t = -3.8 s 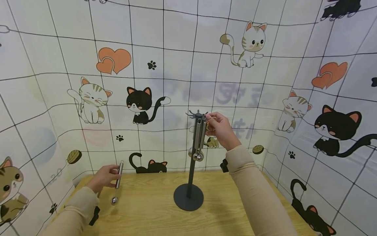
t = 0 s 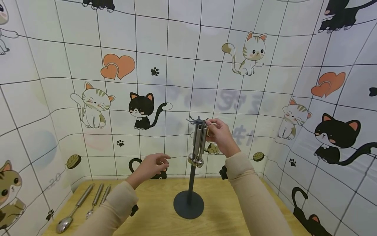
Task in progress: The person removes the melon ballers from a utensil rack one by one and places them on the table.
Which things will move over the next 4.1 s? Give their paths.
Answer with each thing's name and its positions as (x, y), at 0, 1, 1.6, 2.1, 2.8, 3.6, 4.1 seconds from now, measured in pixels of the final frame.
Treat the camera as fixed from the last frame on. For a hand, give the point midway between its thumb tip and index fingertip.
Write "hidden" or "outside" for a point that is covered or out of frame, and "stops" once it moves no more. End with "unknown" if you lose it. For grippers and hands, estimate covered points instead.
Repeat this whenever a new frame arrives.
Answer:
steel melon baller with small oval scoop: (196, 144) (196, 144) (198, 147) (196, 149) (196, 150) (194, 154) (185, 159)
left hand: (172, 163) (201, 145) (203, 144) (203, 144) (202, 144) (199, 148) (190, 155)

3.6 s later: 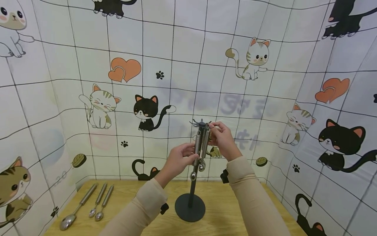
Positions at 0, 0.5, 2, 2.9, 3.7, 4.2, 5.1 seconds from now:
steel melon baller with small oval scoop: (196, 156) (187, 161) (162, 173) (145, 178) (132, 183) (125, 189) (120, 196)
left hand: (201, 150) (192, 157) (167, 169) (150, 174) (136, 179) (130, 184) (124, 188)

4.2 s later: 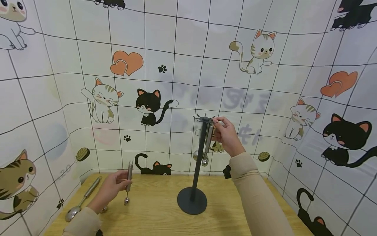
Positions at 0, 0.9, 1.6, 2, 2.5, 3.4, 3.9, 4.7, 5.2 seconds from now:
steel melon baller with small oval scoop: (128, 183) (123, 190) stops
left hand: (134, 178) (127, 182) (128, 185) (127, 186) unknown

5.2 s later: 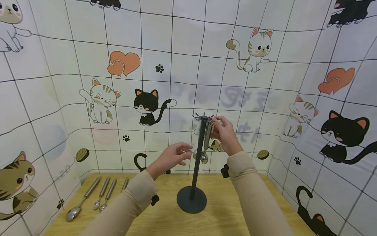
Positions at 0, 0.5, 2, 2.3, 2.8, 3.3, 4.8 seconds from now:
steel melon baller with round scoop: (207, 142) (207, 142) (209, 145) (209, 146) (210, 146) (209, 147) (194, 153)
left hand: (194, 151) (203, 145) (214, 139) (214, 139) (214, 140) (214, 139) (200, 143)

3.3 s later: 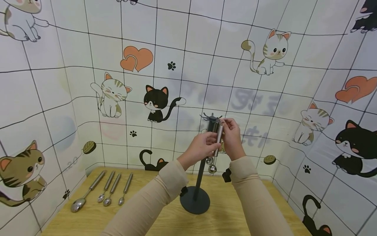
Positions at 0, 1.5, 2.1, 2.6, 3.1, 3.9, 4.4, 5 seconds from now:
steel melon baller with round scoop: (217, 148) (202, 154) (182, 158) (159, 166) (150, 171) (145, 178) (143, 181) (141, 185)
left hand: (224, 141) (209, 145) (188, 150) (165, 156) (156, 163) (150, 171) (148, 175) (147, 177)

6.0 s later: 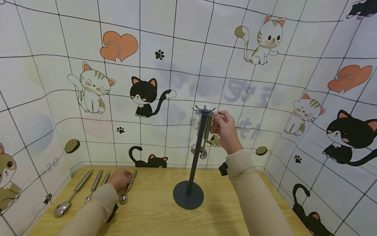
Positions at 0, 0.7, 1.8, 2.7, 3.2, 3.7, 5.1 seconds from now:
left hand: (134, 178) (138, 171) (176, 164) (194, 161) (192, 172) (204, 160) (212, 143)
right hand: (216, 113) (215, 114) (215, 115) (215, 116) (213, 115) (214, 116) (223, 108)

